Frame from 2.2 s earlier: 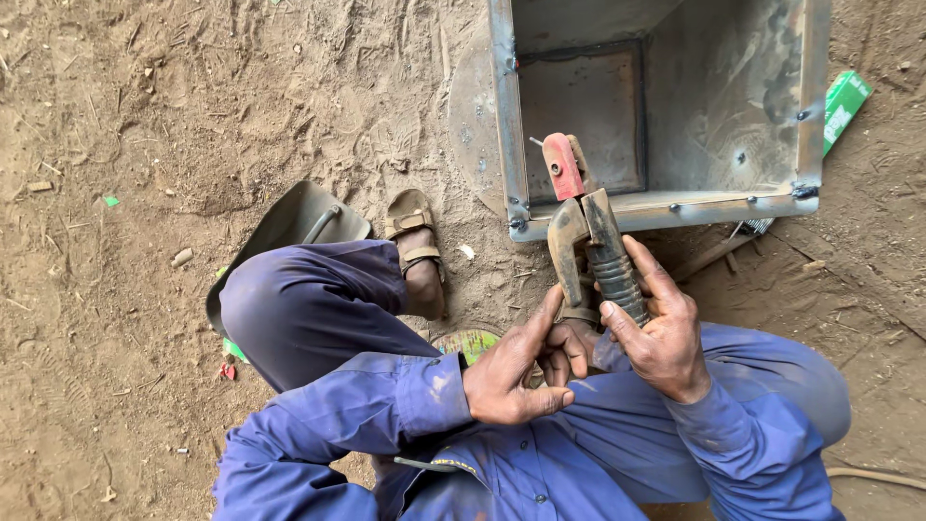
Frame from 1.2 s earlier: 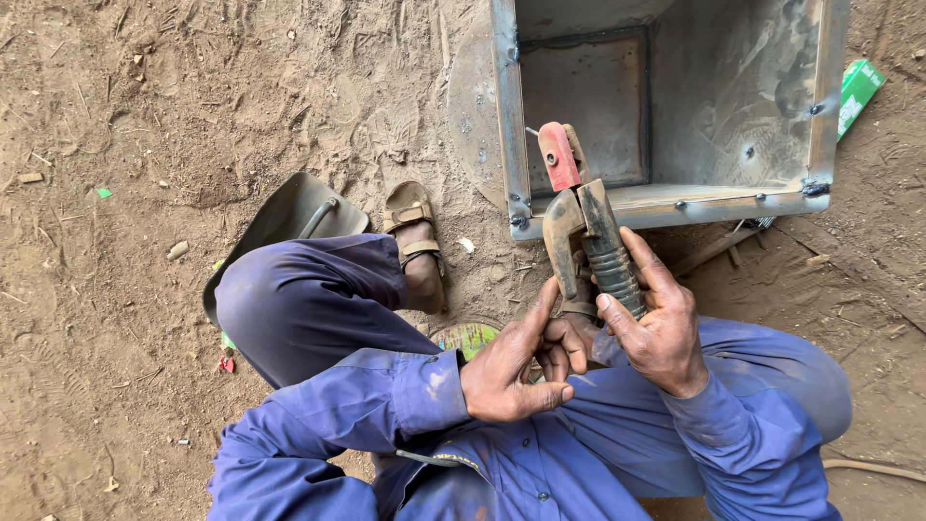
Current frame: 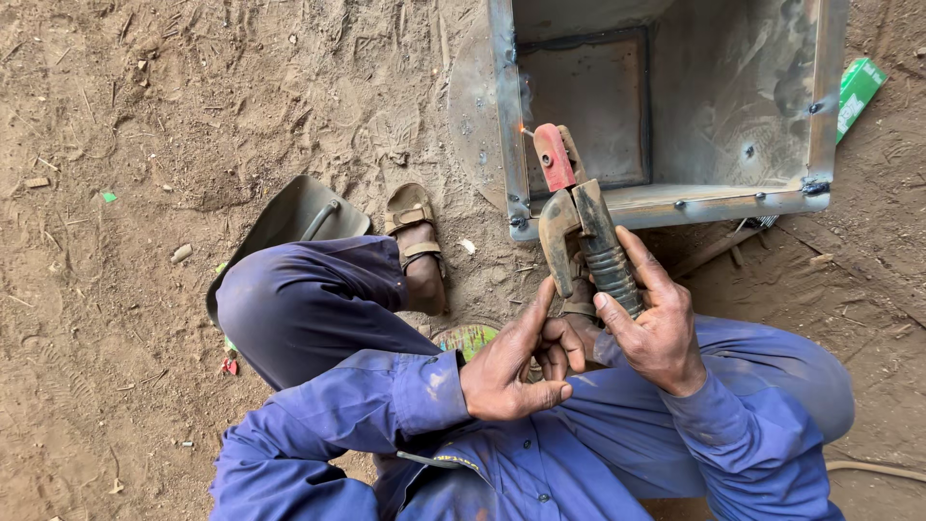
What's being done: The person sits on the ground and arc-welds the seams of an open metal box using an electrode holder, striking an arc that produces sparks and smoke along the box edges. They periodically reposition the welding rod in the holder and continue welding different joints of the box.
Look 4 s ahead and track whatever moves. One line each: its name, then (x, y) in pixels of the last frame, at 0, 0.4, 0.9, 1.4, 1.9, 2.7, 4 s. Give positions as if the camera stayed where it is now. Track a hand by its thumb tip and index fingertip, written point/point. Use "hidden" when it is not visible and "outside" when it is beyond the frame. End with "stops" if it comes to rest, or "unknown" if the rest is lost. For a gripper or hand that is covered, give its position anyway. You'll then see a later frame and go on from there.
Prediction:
red-tipped electrode holder: (586, 221) (586, 222) (587, 222) (575, 201) (586, 211) (584, 217) (581, 218)
left hand: (563, 391)/(550, 273) (562, 394)/(551, 274) (560, 385)/(556, 267) (552, 348)/(543, 249) (558, 367)/(555, 258) (561, 386)/(550, 268) (562, 383)/(548, 262)
right hand: (598, 296)/(620, 228) (597, 295)/(620, 227) (599, 294)/(611, 225) (591, 271)/(606, 209) (598, 282)/(621, 217) (596, 289)/(619, 225) (596, 288)/(616, 225)

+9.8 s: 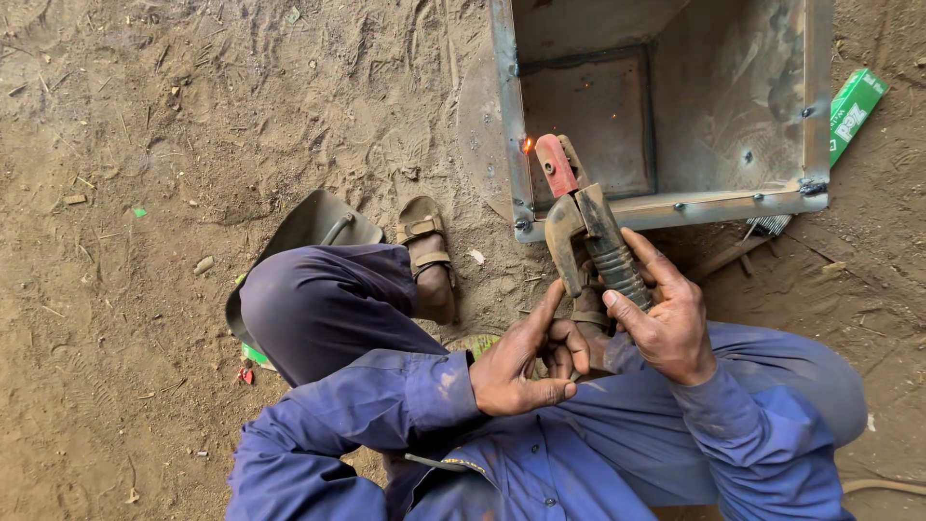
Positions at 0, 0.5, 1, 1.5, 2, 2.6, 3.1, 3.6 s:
red-tipped electrode holder: (590, 224) (589, 226) (583, 228) (574, 223) (575, 223) (576, 222) (596, 212) (923, 175)
left hand: (568, 391)/(559, 273) (571, 393)/(561, 275) (568, 392)/(557, 272) (561, 378)/(549, 266) (562, 376)/(549, 264) (564, 378)/(551, 264) (564, 367)/(574, 273) (547, 367)/(577, 313)
right hand: (605, 296)/(624, 230) (606, 296)/(622, 230) (605, 296)/(618, 233) (593, 289)/(606, 227) (593, 286)/(603, 224) (595, 290)/(602, 227) (609, 279)/(631, 220) (847, 239)/(912, 199)

